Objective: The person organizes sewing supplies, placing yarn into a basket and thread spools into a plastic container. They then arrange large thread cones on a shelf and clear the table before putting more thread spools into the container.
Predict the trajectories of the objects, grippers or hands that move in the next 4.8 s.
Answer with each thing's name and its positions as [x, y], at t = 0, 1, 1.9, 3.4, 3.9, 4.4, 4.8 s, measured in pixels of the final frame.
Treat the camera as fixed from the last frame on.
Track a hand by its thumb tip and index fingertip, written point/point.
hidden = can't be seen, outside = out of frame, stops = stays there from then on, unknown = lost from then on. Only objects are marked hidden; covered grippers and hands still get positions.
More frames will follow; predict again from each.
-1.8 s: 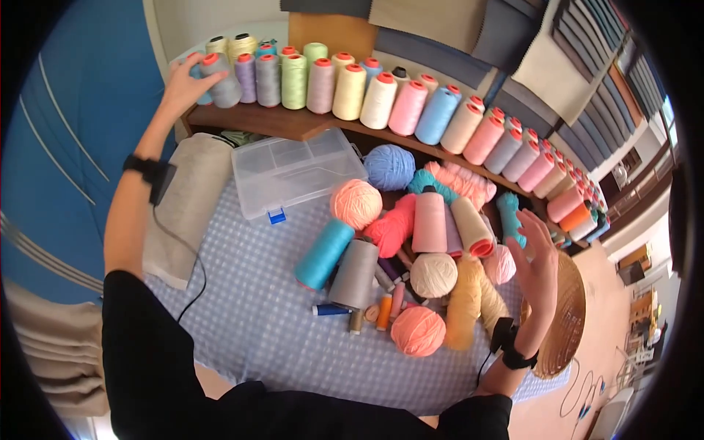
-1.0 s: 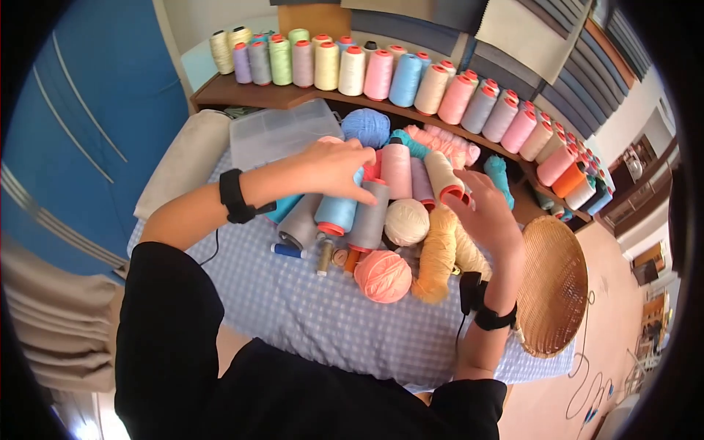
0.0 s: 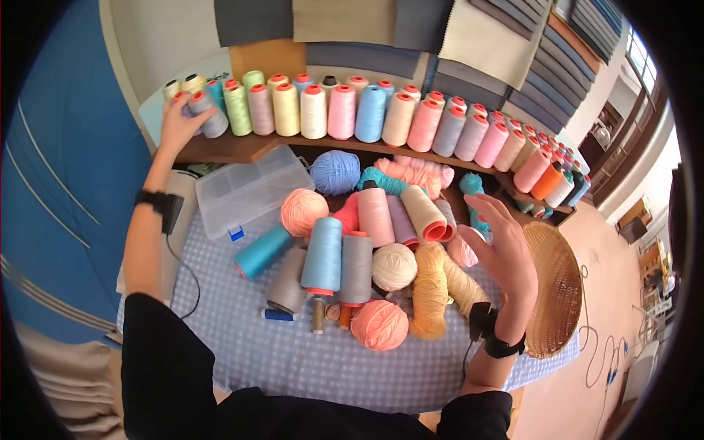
purple thread cone: [187, 113] [340, 200] stops
grey thread cone: [209, 115] [407, 201] stops
light green thread cone: [238, 109] [238, 109] [296, 132] [440, 197] [437, 191] stops
dusty pink thread cone: [261, 110] [261, 110] [327, 125] hidden hidden [470, 225] [470, 225]
pale yellow thread cone: [286, 110] [286, 110] hidden [271, 192] [240, 272] [290, 255] [304, 164]
ivory thread cone: [313, 112] [313, 112] hidden [298, 169] [272, 264] [327, 284] [328, 304]
left hand: [214, 111]/[199, 97] [354, 110]/[326, 114] [319, 107]/[302, 86] [287, 155]/[267, 145] [275, 243]/[254, 238] [322, 239]/[300, 222] [310, 171]/[302, 158]
right hand: [463, 228]/[472, 199] [488, 244]/[494, 213] [467, 226]/[474, 203] [443, 215]/[452, 182] [433, 211]/[439, 178] [351, 337]/[338, 308] [335, 360]/[336, 339]

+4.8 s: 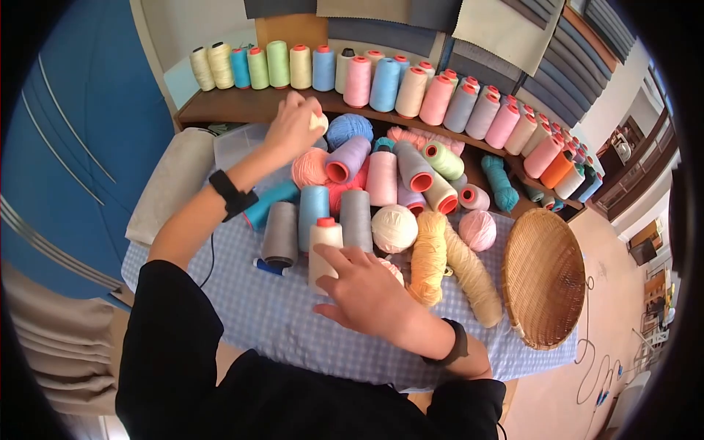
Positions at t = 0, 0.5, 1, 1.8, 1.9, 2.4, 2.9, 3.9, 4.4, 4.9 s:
ivory thread cone: [324, 253] [326, 253] [324, 255] [315, 266] stops
pink thread cone: [356, 81] [357, 90] [356, 95] [459, 151] [470, 158] stops
sky blue thread cone: [385, 85] [385, 86] [385, 92] [478, 172] [482, 179] stops
beige thread cone: [411, 92] [411, 92] [411, 92] [411, 92] [411, 92] [407, 101] [402, 109] [376, 136] stops
salmon thread cone: [436, 100] [436, 100] [436, 100] [436, 100] [435, 100] [432, 102] [428, 114] [403, 274] stops
grey thread cone: [460, 108] [460, 108] [460, 108] [460, 108] [460, 108] [460, 108] [460, 108] [460, 108] [458, 121] [454, 171]
mauve thread cone: [482, 115] [482, 115] [482, 115] [482, 115] [482, 115] [482, 115] [482, 115] [482, 115] [480, 119] [480, 172]
left hand: [322, 129]/[315, 117] [384, 74]/[372, 50] [396, 77]/[371, 66] [481, 166]/[470, 149] [480, 138]/[472, 117] [447, 92]/[416, 72] [426, 105]/[395, 92] [428, 121]/[435, 104] [494, 115]/[482, 91] [497, 152]/[471, 139]
right hand: [323, 308]/[328, 286] [321, 313]/[323, 289] [322, 329]/[316, 298] [384, 286]/[396, 251] [388, 285]/[400, 251] [415, 267]/[430, 235] [467, 217]/[485, 178] [426, 240]/[439, 216] [534, 228]/[543, 208] [519, 211]/[532, 181]

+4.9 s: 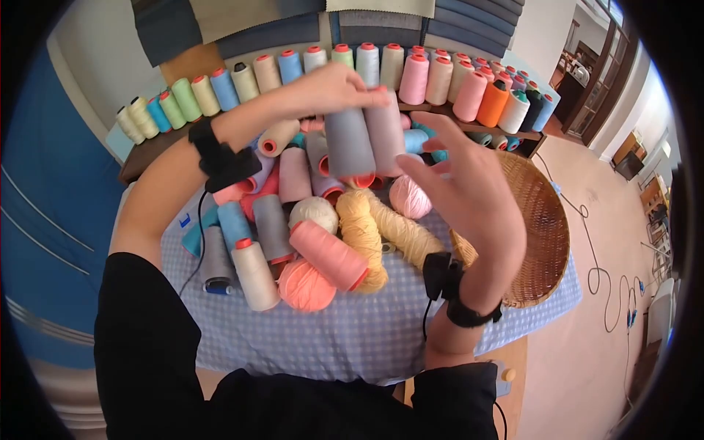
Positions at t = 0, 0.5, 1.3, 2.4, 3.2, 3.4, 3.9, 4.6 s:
grey thread cone: [350, 143] [280, 216] stops
mauve thread cone: [385, 134] [390, 207] stops
pink thread cone: [414, 79] [414, 79] [412, 91] [199, 207] [202, 196] stops
tan thread cone: [439, 81] [439, 81] [440, 86] [306, 214] [329, 251] stops
coral yarn ball: [307, 286] [307, 286] [307, 286] [307, 286] [328, 345] [322, 343] [318, 110] [313, 110]
left hand: [384, 106]/[359, 104] [338, 130]/[332, 115] [438, 84]/[437, 63] [180, 180]/[190, 153] [307, 367]/[324, 360] [306, 348]/[315, 337] [327, 123]/[324, 87] [329, 113]/[312, 80]
right hand: [406, 161]/[417, 120] [372, 170]/[385, 153] [400, 146]/[410, 141] [291, 218]/[292, 162] [373, 265]/[375, 226] [431, 262]/[436, 225] [460, 274]/[459, 249] [461, 85]/[479, 80]

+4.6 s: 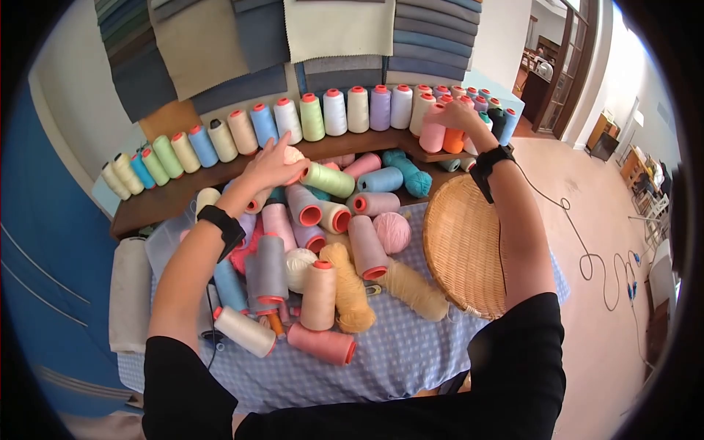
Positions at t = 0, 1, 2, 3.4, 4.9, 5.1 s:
salmon thread cone: [322, 343] [322, 343] [322, 343] [332, 357] [317, 356] [317, 356]
salmon thread cone: [432, 130] [369, 183] hidden [364, 183] stops
orange thread cone: [453, 137] [379, 159] stops
white thread cone with green core: hidden [475, 134] [325, 201] [274, 213] stops
black thread cone: [496, 123] [494, 131] [376, 205] [335, 227] stops
steel blue thread cone: [507, 126] [507, 126] [507, 126] [404, 240] [396, 311] [396, 311]
lavender thread cone: hidden hidden [467, 121] [467, 121] [479, 118] [486, 104]
light green thread cone: hidden hidden [480, 122] [480, 122] [492, 125] [502, 113]
left hand: [304, 165]/[285, 133] [357, 181]/[367, 170] [341, 213]/[320, 161] [318, 370]/[332, 335] [309, 319]/[314, 283] [297, 297]/[301, 257]
right hand: [424, 119]/[441, 110] [479, 126]/[492, 106] [358, 190]/[358, 174] [416, 213]/[400, 195] [478, 112]/[490, 107] [489, 95]/[495, 90]

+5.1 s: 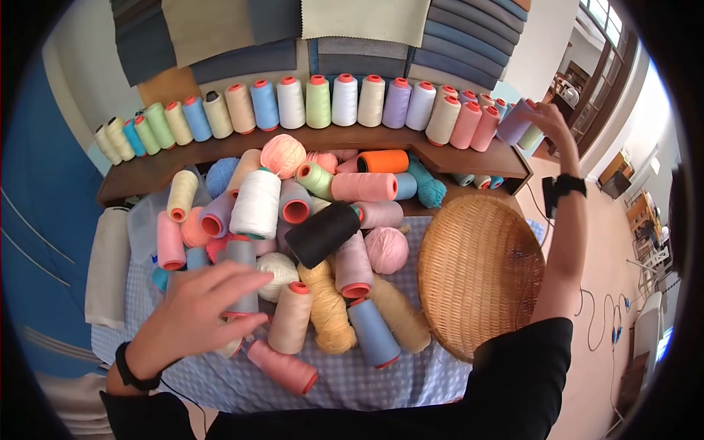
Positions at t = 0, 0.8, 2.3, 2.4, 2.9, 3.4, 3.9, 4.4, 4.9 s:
lavender thread cone: [515, 121] [263, 231] [205, 248] stops
light green thread cone: [530, 135] [373, 286] [332, 296] stops
cream thread cone: [442, 120] [442, 120] [294, 143] [268, 144] [206, 190] stops
salmon pink thread cone: [465, 125] [465, 125] [356, 115] [322, 131] [355, 161] stops
salmon pink thread cone: [485, 129] [485, 129] [485, 129] [485, 129] [485, 129] [466, 124] [345, 189] stops
left hand: [260, 320]/[268, 278] [275, 234]/[262, 174] [261, 193]/[254, 135] [269, 188]/[262, 138] [197, 193]/[189, 178] [213, 195]/[206, 174] [241, 217]/[233, 183] [222, 219]/[217, 183] [210, 224]/[204, 190]
right hand: [521, 113]/[527, 109] [377, 274]/[369, 257] [305, 141]/[328, 109] [286, 158]/[303, 124] [449, 91]/[463, 91] [464, 109]/[464, 98] [364, 200]/[363, 189] [465, 104]/[476, 85] [467, 112]/[481, 105]

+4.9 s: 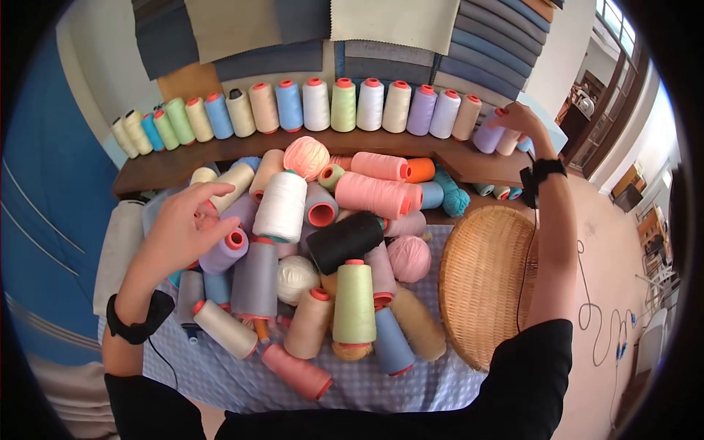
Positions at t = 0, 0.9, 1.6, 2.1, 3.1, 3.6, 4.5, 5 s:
purple thread cone: [491, 131] [216, 255] [207, 286] [188, 300] stops
peach thread cone: [509, 140] [443, 205] [447, 211] stops
blue thread cone: [520, 135] [520, 135] [514, 129] [511, 136] [512, 133] [507, 135] [442, 241] [442, 241]
left hand: [234, 225]/[229, 190] [224, 260]/[214, 209] [211, 268]/[190, 238] [195, 290]/[184, 269] [184, 294]/[174, 271] [178, 294]/[167, 271] [173, 308]/[159, 278] [175, 309]/[159, 277]
right hand: [491, 122]/[503, 115] [442, 188]/[441, 177] [510, 122]/[526, 110] [516, 131]/[531, 128] [511, 127]/[518, 125] [498, 128]/[509, 132] [434, 184]/[436, 166] [441, 110]/[455, 97]

